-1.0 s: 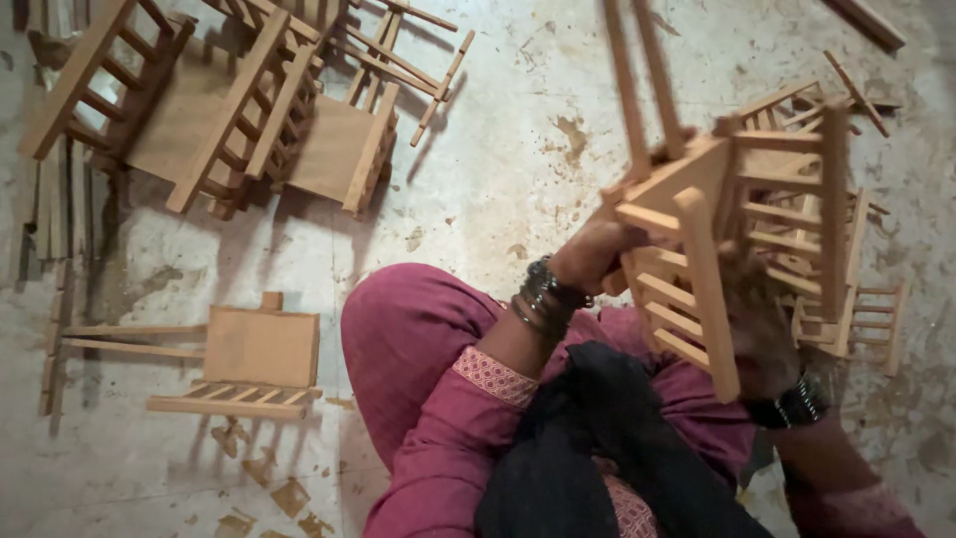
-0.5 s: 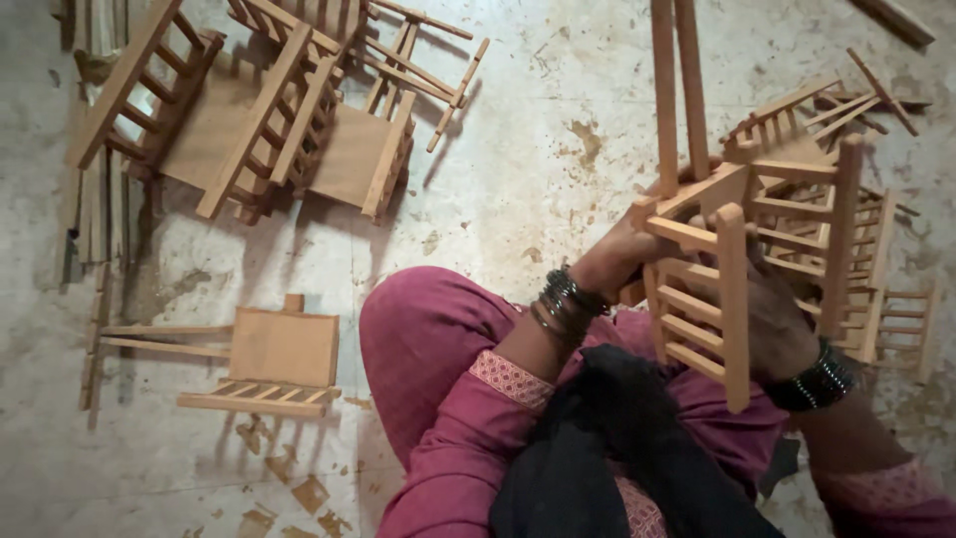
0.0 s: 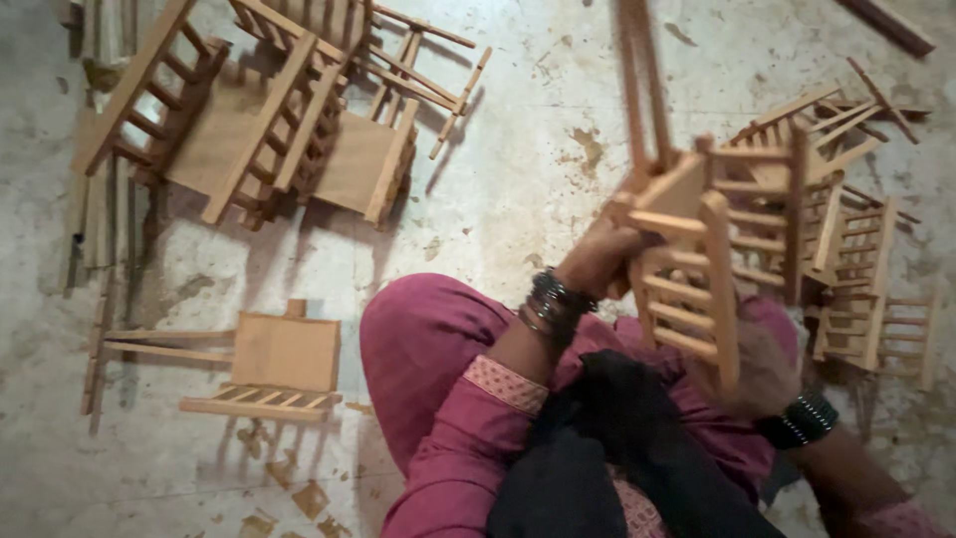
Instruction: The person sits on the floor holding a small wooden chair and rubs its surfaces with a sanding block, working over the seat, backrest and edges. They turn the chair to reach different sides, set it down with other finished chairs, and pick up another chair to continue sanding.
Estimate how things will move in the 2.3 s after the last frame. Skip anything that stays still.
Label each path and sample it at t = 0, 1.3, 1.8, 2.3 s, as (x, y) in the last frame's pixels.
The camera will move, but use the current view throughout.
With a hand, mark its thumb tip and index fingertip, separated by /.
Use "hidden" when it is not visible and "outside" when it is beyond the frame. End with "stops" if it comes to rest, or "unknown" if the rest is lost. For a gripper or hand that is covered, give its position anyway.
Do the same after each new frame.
small wooden chair with slatted sides and long rods: (702, 224) (726, 254) (703, 238) (691, 232)
left hand: (670, 244)/(686, 163) (684, 288)/(707, 187) (669, 282)/(687, 172) (650, 259)/(671, 168)
right hand: (710, 310)/(689, 273) (711, 291)/(726, 240) (702, 298)/(682, 257) (678, 315)/(693, 266)

